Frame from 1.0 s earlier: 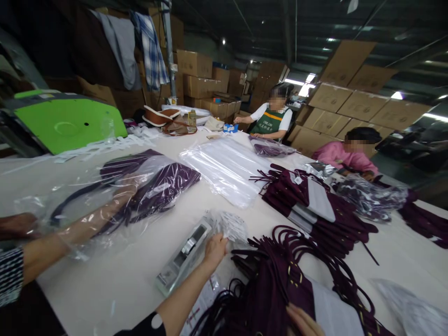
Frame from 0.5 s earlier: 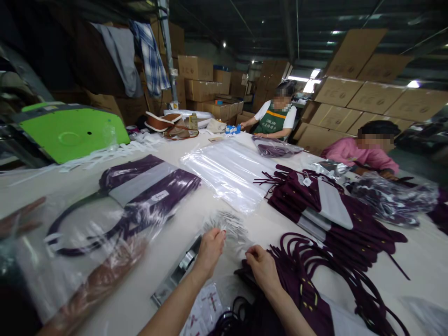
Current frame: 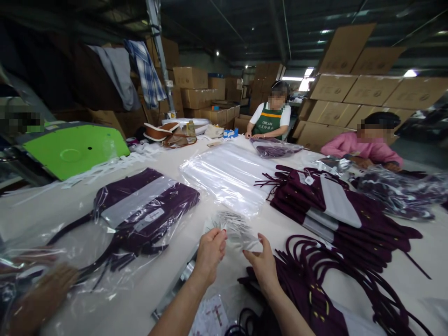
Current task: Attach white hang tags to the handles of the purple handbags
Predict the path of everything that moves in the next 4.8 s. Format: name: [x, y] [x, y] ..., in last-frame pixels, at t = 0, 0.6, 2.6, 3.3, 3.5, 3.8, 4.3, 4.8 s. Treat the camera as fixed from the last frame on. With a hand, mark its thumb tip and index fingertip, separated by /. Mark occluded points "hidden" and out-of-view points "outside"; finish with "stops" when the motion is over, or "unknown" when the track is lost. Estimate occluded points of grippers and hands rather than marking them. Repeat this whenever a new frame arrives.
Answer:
bundle of white barcode tags: [234, 231] [230, 239] hidden [236, 248] [230, 246] [227, 257] stops
white barcode hang tag: hidden hidden [253, 220] [275, 231] [308, 241] outside hidden hidden
purple handbag with white wrap: [326, 313] [326, 313] [326, 313] [326, 313] [326, 313] [326, 313] outside outside
left hand: [226, 229]/[224, 239] [228, 240]/[224, 250] unknown

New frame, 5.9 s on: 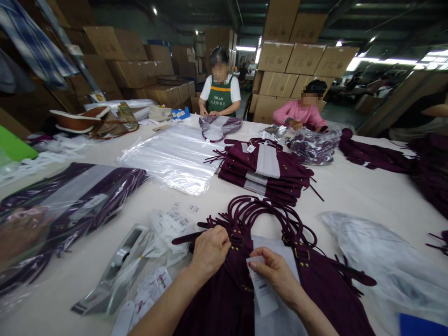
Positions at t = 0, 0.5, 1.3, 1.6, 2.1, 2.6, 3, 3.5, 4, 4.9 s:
white barcode hang tag: [263, 289] [249, 278] [244, 273] [244, 274] [237, 282] [238, 276] [237, 275] [237, 276] [238, 278] [237, 272]
left hand: [225, 242]/[228, 247] [241, 251]/[239, 255] [236, 252]/[236, 254] [236, 253]/[236, 254] [234, 253]/[234, 259] [237, 252]/[238, 253] [234, 248]/[235, 253] [233, 249]/[234, 256] [232, 253]/[238, 259] [232, 251]/[233, 256]
right hand: [249, 261]/[251, 259] [245, 248]/[241, 251] [248, 252]/[244, 246] [248, 250]/[245, 253] [240, 247]/[241, 251] [246, 248]/[245, 246] [243, 249]/[244, 249] [242, 249]/[241, 252] [239, 249]/[239, 255] [236, 292]/[237, 264]

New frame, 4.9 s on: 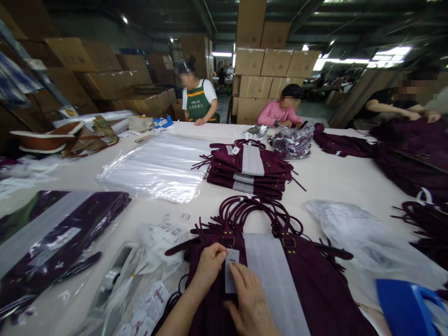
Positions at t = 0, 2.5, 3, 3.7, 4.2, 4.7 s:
white barcode hang tag: [232, 271] hidden hidden hidden [202, 304] [202, 304]
white hang tag with cross logo: hidden hidden hidden [338, 292] [292, 297] [292, 304]
right hand: [233, 290]/[230, 262] [327, 274]/[320, 273] [359, 292]/[341, 276] [362, 319]/[333, 293] [309, 315]/[287, 291] [306, 318]/[288, 296]

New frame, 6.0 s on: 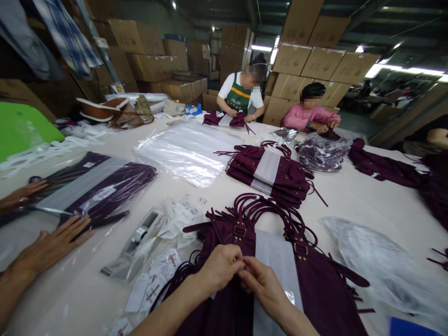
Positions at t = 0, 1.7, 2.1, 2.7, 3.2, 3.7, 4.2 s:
white hang tag with cross logo: [286, 295] hidden hidden [246, 272] [246, 262] [246, 258] [251, 251]
purple handbag with white wrap: [277, 280] [277, 280] [280, 250] [283, 270] [279, 273] stops

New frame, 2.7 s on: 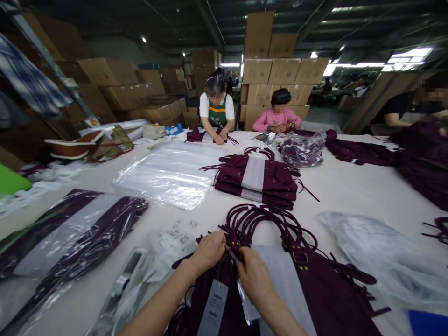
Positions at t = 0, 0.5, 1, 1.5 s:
white hang tag with cross logo: [247, 303] [245, 292] [244, 287] [247, 278]
left hand: [219, 244]/[224, 245] [213, 249]/[220, 250] [225, 251]/[226, 253] [224, 262]/[220, 263]
right hand: [242, 261]/[236, 255] [228, 246]/[225, 250] [236, 252]/[233, 252] [242, 269]/[249, 272]

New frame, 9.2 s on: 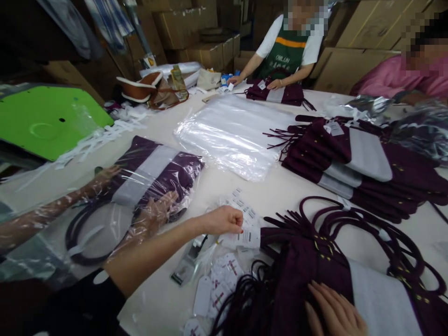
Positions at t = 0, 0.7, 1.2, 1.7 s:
left hand: [242, 234]/[237, 231] [231, 271]/[232, 271] [235, 279]/[228, 280] [235, 249]/[239, 254]

